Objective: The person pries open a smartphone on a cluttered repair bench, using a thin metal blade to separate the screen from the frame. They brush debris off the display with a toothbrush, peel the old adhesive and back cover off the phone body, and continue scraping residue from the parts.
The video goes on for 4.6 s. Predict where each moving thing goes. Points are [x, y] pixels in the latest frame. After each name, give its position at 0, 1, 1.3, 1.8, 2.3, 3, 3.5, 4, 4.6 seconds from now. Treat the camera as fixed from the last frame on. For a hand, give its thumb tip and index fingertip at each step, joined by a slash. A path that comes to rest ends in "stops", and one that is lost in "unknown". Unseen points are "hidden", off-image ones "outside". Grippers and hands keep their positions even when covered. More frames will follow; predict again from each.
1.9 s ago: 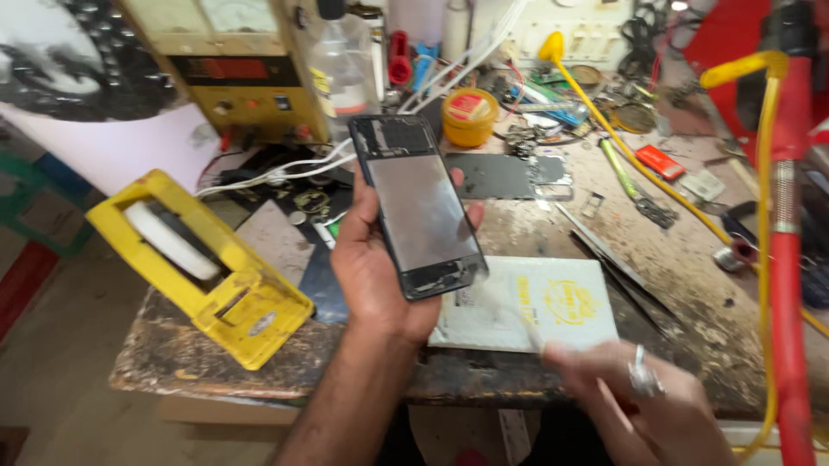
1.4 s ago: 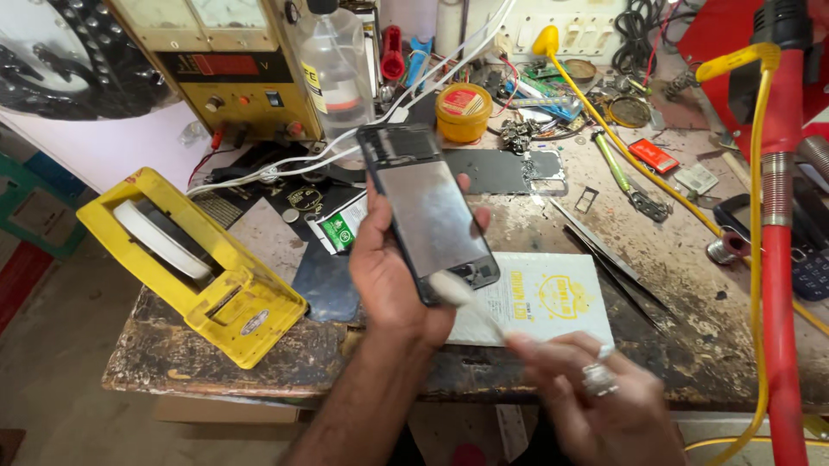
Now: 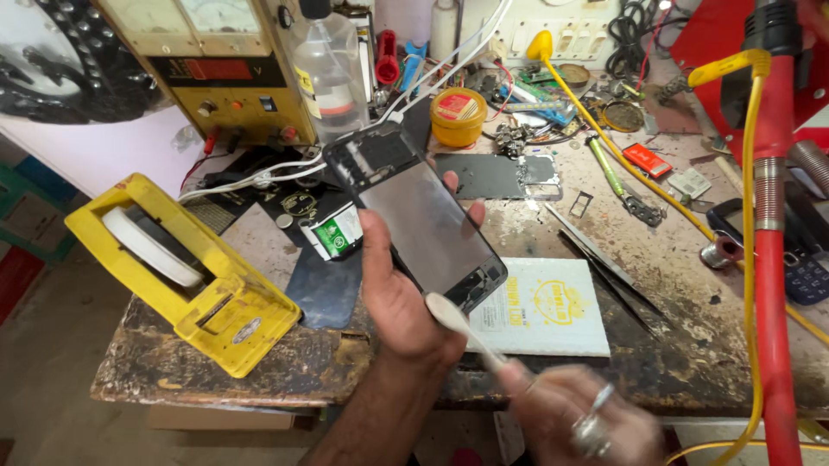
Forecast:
opened smartphone body: [417, 217] [594, 206] [594, 231] outside [530, 302] [517, 302] stops
white and orange toothbrush: [499, 362] [615, 279] [654, 251] stops
white packet with yellow print: [528, 307] [528, 307] [514, 305] [589, 381] [503, 343] stops
left hand: [367, 220]/[406, 170] [403, 264]/[396, 281] [456, 323]/[418, 280] [489, 366]/[451, 318] [423, 281]/[427, 219] [476, 352]/[434, 218] [401, 262]/[389, 269] [439, 258]/[435, 259] [423, 154]/[437, 138]
right hand: [515, 382]/[506, 356] [603, 281]/[636, 196] [613, 290]/[637, 222] outside [565, 362]/[564, 274] [545, 406]/[564, 289] [524, 380]/[534, 287] [545, 340]/[566, 300] [526, 193]/[536, 153]

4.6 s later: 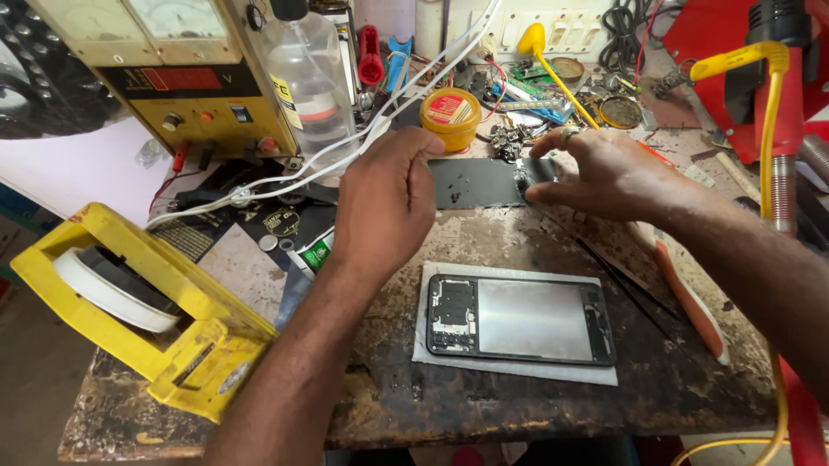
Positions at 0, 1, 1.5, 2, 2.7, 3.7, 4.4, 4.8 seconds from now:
black phone back cover: [486, 183] [514, 163] [441, 274] outside [651, 210] [445, 112] stops
left hand: [415, 161]/[429, 143] [411, 142]/[407, 136] [387, 296]/[374, 285] outside/[38, 450] outside/[537, 404] [410, 116]/[411, 101] [408, 112]/[408, 99] [405, 112]/[401, 99]
right hand: [521, 194]/[530, 152] [569, 150]/[551, 144] [534, 238]/[503, 220] [519, 435]/[471, 425] [736, 265]/[737, 235] [555, 195]/[580, 216] [557, 184]/[560, 182] [511, 213]/[512, 205]

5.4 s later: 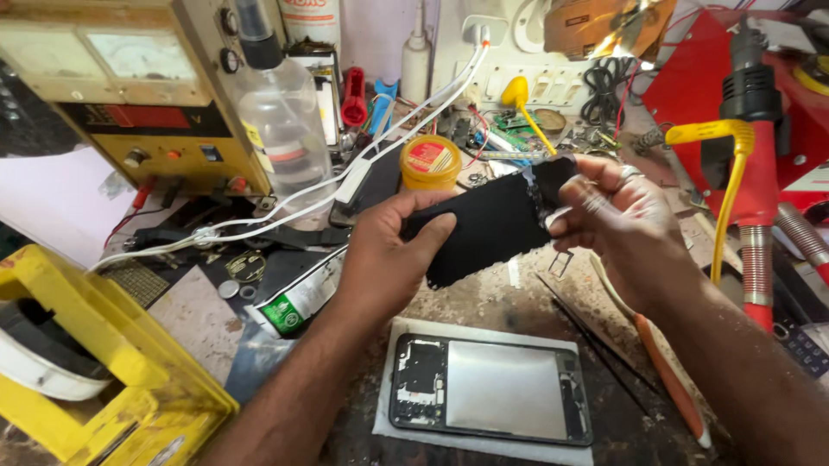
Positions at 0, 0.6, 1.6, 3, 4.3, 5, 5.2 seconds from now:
black phone back cover: [492, 223] [505, 229] [511, 219] [541, 193] [538, 192] [412, 185] [421, 188]
left hand: [451, 224]/[456, 206] [446, 218]/[447, 208] [463, 241]/[458, 243] [468, 238]/[477, 243] [431, 191]/[417, 236] [478, 233]/[484, 226] [485, 237]/[493, 235]
right hand: [586, 185]/[567, 170] [575, 188]/[568, 166] [521, 229]/[512, 213] [543, 208]/[536, 194] [540, 209]/[534, 215] [525, 236]/[507, 211] [518, 241]/[503, 220]

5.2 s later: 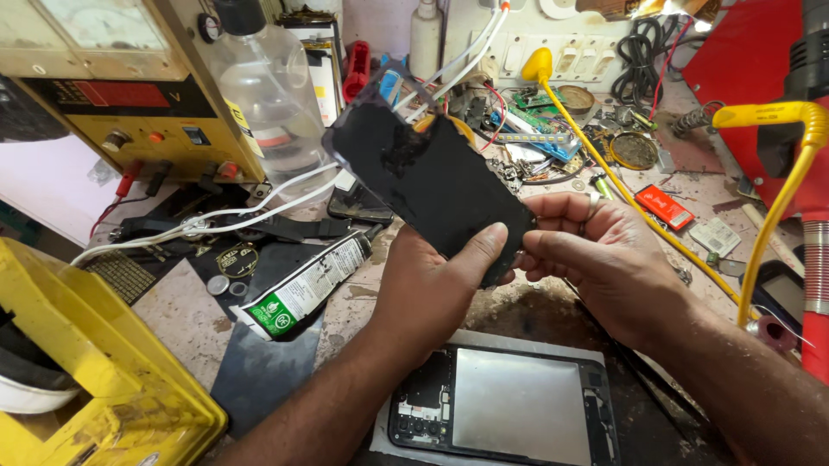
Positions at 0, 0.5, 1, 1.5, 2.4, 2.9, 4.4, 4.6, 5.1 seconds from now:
black phone back cover: [430, 175] [430, 178] [442, 187] [414, 183] [405, 179] [418, 179] [422, 178] [434, 179] [433, 178]
left hand: [500, 230]/[509, 227] [499, 230]/[503, 229] [502, 248]/[504, 240] [485, 226]/[496, 224] [487, 225]/[493, 213] [493, 240]/[500, 248] [492, 237]/[500, 227] [501, 249]/[504, 245] [505, 244]/[510, 234]
right hand: [537, 233]/[520, 210] [533, 238]/[510, 217] [521, 244]/[500, 229] [550, 212]/[537, 188] [542, 225]/[532, 181] [565, 203]/[563, 197] [554, 230]/[549, 193] [538, 237]/[544, 199] [544, 233]/[546, 197]

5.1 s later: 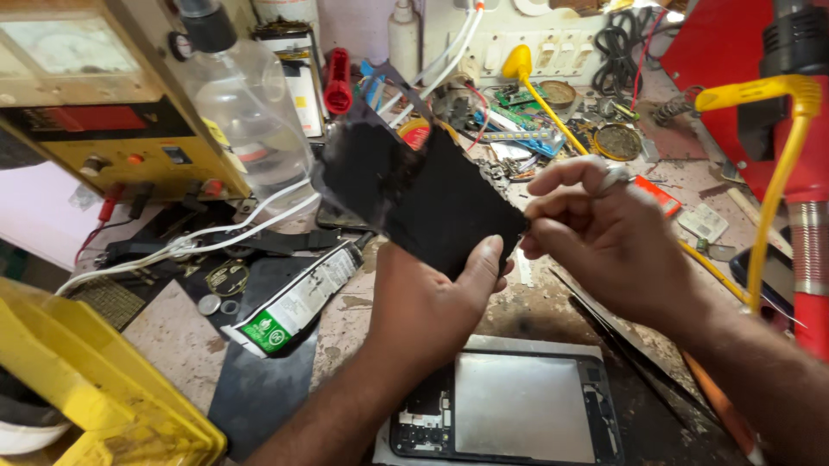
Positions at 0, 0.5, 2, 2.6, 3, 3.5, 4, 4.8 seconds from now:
black phone back cover: [421, 181] [446, 197] [461, 179] [425, 173] [443, 167] [416, 174] [435, 172] [421, 173]
left hand: [496, 244]/[501, 232] [501, 265]/[494, 266] [501, 266]/[501, 252] [483, 238]/[486, 226] [498, 253]/[500, 239] [481, 232]/[486, 223] [496, 247]/[498, 235] [499, 242]/[509, 233]
right hand: [535, 230]/[535, 193] [535, 238]/[539, 214] [530, 240]/[541, 221] [546, 230]/[534, 192] [535, 234]/[543, 195] [549, 220]/[547, 179] [532, 238]/[539, 196] [526, 238]/[529, 177]

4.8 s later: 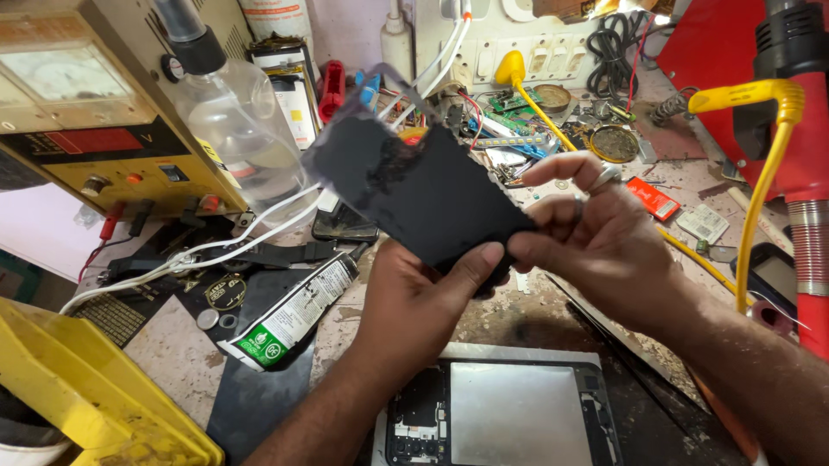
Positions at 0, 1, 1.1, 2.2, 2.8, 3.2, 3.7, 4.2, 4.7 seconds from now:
black phone back cover: [417, 181] [473, 269] [475, 270] [492, 299] [498, 310] [478, 308] [477, 337] [482, 351] [474, 346]
left hand: [496, 249]/[506, 239] [460, 235]/[470, 235] [463, 238]/[470, 240] [493, 264]/[504, 260] [498, 289]/[492, 271] [485, 276]/[490, 272] [493, 298]/[500, 304] [498, 318]/[495, 320] [495, 306]/[491, 312]
right hand: [524, 243]/[525, 182] [536, 234]/[519, 177] [535, 237]/[523, 176] [562, 192]/[550, 171] [544, 230]/[556, 180] [573, 204]/[566, 177] [565, 219]/[558, 189] [552, 256]/[548, 209] [567, 237]/[564, 185]

